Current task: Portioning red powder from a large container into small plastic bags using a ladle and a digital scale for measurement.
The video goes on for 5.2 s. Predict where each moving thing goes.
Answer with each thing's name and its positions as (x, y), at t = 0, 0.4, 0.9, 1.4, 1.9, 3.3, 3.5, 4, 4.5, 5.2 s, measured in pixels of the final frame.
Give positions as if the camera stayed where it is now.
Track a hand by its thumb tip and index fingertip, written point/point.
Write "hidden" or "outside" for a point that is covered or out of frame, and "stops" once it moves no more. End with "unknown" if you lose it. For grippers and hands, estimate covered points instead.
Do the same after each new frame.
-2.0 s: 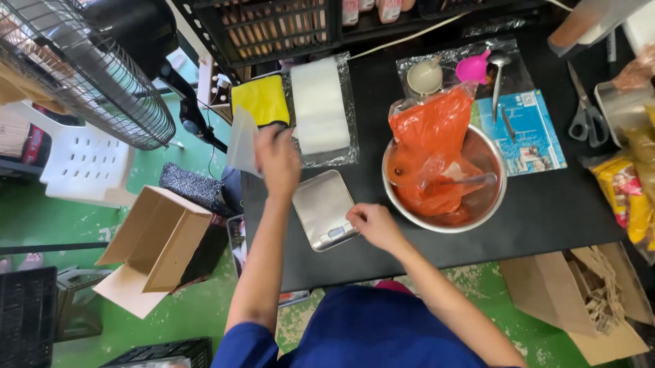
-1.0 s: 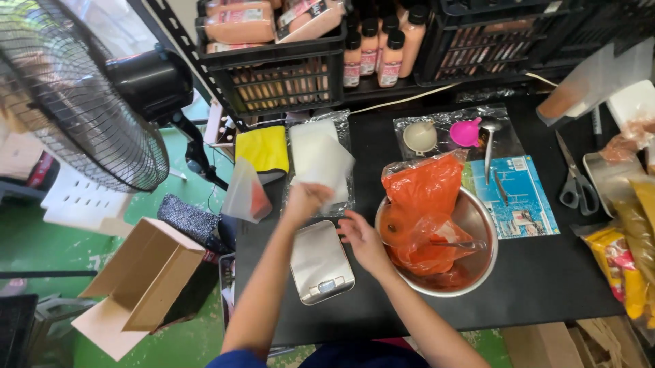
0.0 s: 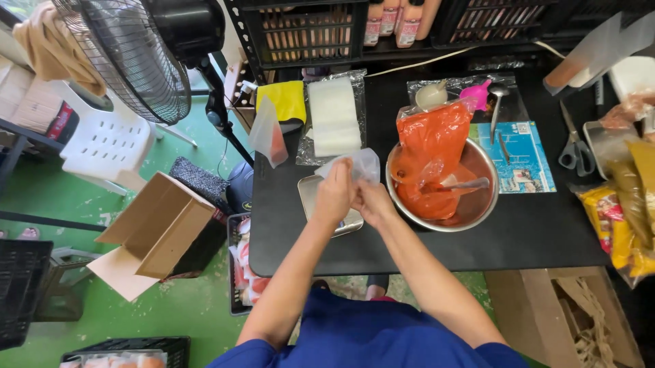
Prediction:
translucent plastic pouch: (354, 169) (327, 151) (347, 170) (348, 177) (351, 183) (352, 179) (351, 180) (355, 189) (339, 215) (370, 202)
clear plastic funnel: (404, 171) (404, 171) (404, 171) (404, 171) (404, 171) (404, 171) (404, 171) (404, 171) (404, 171) (388, 176)
left hand: (350, 171)/(351, 166) (353, 169)/(345, 171) (298, 171)/(302, 166) (293, 171)/(312, 177) (312, 182)/(317, 177) (307, 187)/(297, 168) (305, 185)/(295, 171) (300, 176)/(297, 175) (352, 217)/(351, 194) (394, 215)/(359, 168)
right hand: (353, 183)/(354, 184) (355, 180)/(355, 181) (381, 185)/(382, 152) (383, 191)/(381, 161) (384, 193)/(382, 163) (379, 195)/(379, 166) (378, 196)/(378, 168) (384, 204)/(381, 180) (396, 185)/(404, 166) (415, 188)/(419, 173)

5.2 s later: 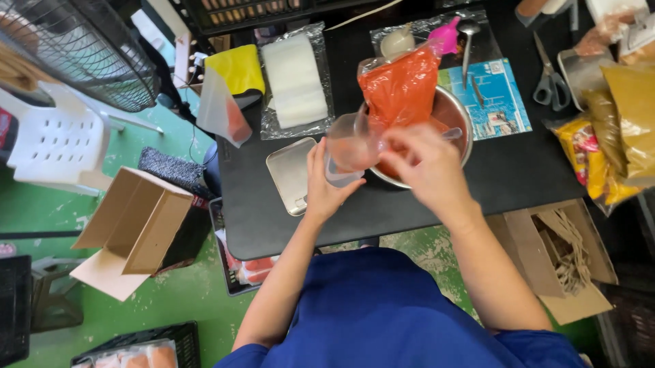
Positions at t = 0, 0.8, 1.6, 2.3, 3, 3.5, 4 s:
translucent plastic pouch: (338, 174) (324, 185) (325, 192) (332, 176) (341, 171) (351, 170) (338, 175)
clear plastic funnel: (353, 142) (331, 152) (333, 159) (352, 147) (375, 138) (368, 140) (349, 140)
metal serving spoon: (446, 136) (428, 141) (422, 155) (438, 147) (456, 126) (425, 156) (431, 135)
left hand: (366, 183)/(323, 137) (350, 184)/(306, 146) (348, 192)/(307, 155) (351, 183)/(319, 145) (366, 177)/(339, 135) (377, 165)/(331, 131) (364, 168)/(316, 137)
right hand: (380, 154)/(382, 136) (434, 138)/(431, 144) (447, 148)/(437, 147) (482, 144)/(471, 144) (510, 118)/(497, 119) (454, 190)/(444, 183) (444, 125)/(443, 127)

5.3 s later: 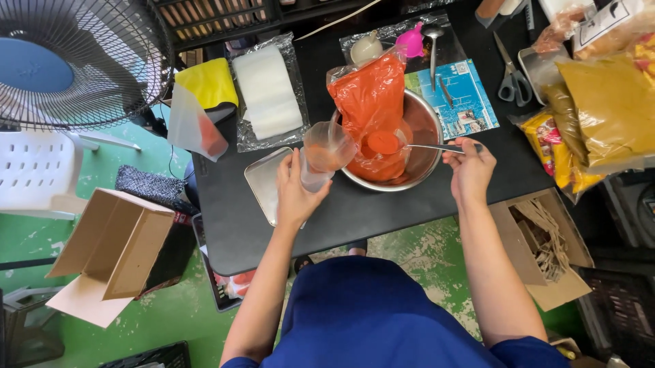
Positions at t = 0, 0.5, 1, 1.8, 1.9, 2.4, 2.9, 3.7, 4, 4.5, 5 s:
translucent plastic pouch: (312, 179) (325, 175) (318, 185) (305, 191) (304, 191) (308, 181) (319, 180) (318, 184) (304, 183) (295, 187) (300, 181)
clear plastic funnel: (329, 147) (350, 143) (331, 147) (310, 153) (310, 153) (323, 146) (340, 146) (329, 146) (309, 144) (298, 148) (310, 145)
metal serving spoon: (422, 146) (411, 135) (368, 175) (403, 158) (402, 159) (416, 149) (433, 127) (384, 166) (406, 143) (386, 162) (409, 156)
left hand: (329, 185)/(296, 148) (346, 182)/(316, 143) (341, 178)/(295, 147) (326, 183)/(281, 154) (326, 185)/(281, 155) (327, 183)/(291, 149) (337, 182)/(307, 148) (343, 176)/(297, 146) (326, 175)/(281, 150) (317, 178)/(271, 154) (316, 178)/(278, 149)
right hand: (467, 141)/(458, 141) (466, 124)/(454, 127) (393, 203)/(384, 199) (412, 145)/(410, 153) (417, 147)/(410, 153) (461, 142)/(451, 142) (487, 114)/(476, 117) (423, 201)/(409, 197) (421, 137)/(416, 138) (403, 157)/(394, 163) (452, 155)/(443, 155)

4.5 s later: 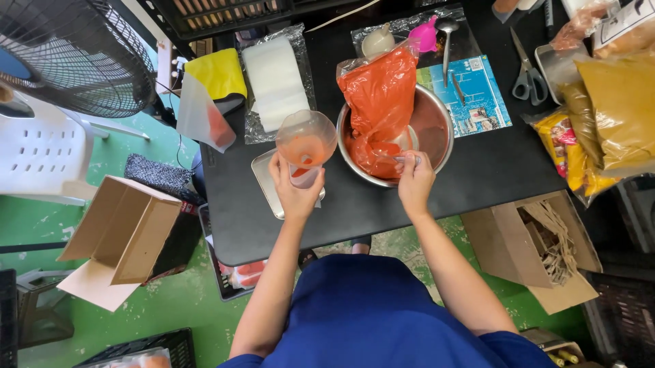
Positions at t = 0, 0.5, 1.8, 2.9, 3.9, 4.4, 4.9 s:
translucent plastic pouch: (302, 178) (307, 173) (292, 157) (277, 170) stops
clear plastic funnel: (306, 139) (319, 137) (301, 118) (263, 131) stops
metal serving spoon: (394, 156) (418, 151) (342, 124) (303, 122) (296, 137) (302, 130) (303, 129)
left hand: (325, 170)/(279, 144) (324, 170)/(286, 140) (311, 154)/(267, 128) (280, 151)/(207, 109) (284, 158)/(212, 112) stops
right hand: (412, 152)/(403, 157) (462, 151)/(453, 151) (395, 107)/(380, 112) (364, 97)/(351, 103) (352, 113)/(341, 119) (359, 105)/(347, 109) (361, 106)/(348, 110)

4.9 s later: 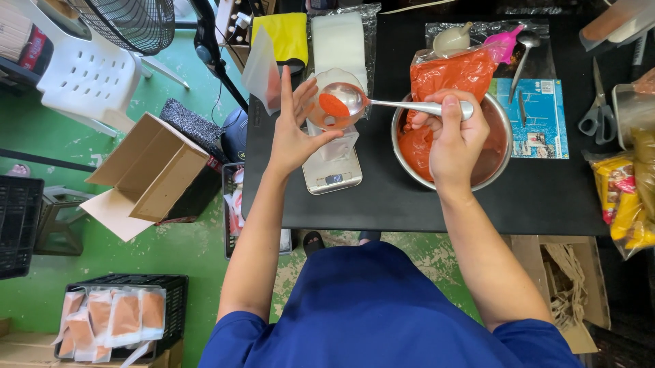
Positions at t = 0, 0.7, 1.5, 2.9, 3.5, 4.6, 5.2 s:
translucent plastic pouch: (334, 145) (334, 145) (334, 145) (304, 166) (311, 181) (261, 104) (262, 98)
metal serving spoon: (394, 104) (390, 109) (544, 112) (459, 180) stops
left hand: (344, 131)/(288, 67) (342, 133)/(286, 69) (385, 112)/(326, 42) (311, 158)/(312, 155) (300, 150)/(309, 158) (248, 122)/(239, 113) (342, 81)/(336, 75)
right hand: (450, 96)/(434, 98) (449, 98)/(432, 102) (625, 128)/(612, 129) (299, 143)/(305, 146) (298, 143)/(311, 147) (402, 196)/(400, 197) (446, 214)/(445, 223)

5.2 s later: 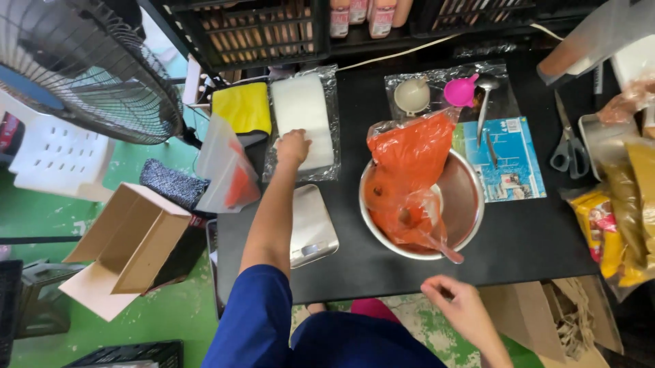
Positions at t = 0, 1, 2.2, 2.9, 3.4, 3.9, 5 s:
translucent plastic pouch: (303, 121) (325, 170) (324, 193) (308, 197) (302, 197) (313, 202) (309, 234)
left hand: (310, 140)/(304, 134) (323, 191)/(322, 189) (314, 200)/(309, 198) (242, 205)/(250, 201) (239, 200)/(250, 199) (255, 199)/(246, 202) (343, 254)/(348, 209)
right hand: (424, 286)/(425, 295) (331, 184)/(321, 191) (312, 213)/(313, 217) (347, 206)/(338, 171) (341, 204)/(331, 172) (344, 219)/(338, 189) (342, 246)/(337, 227)

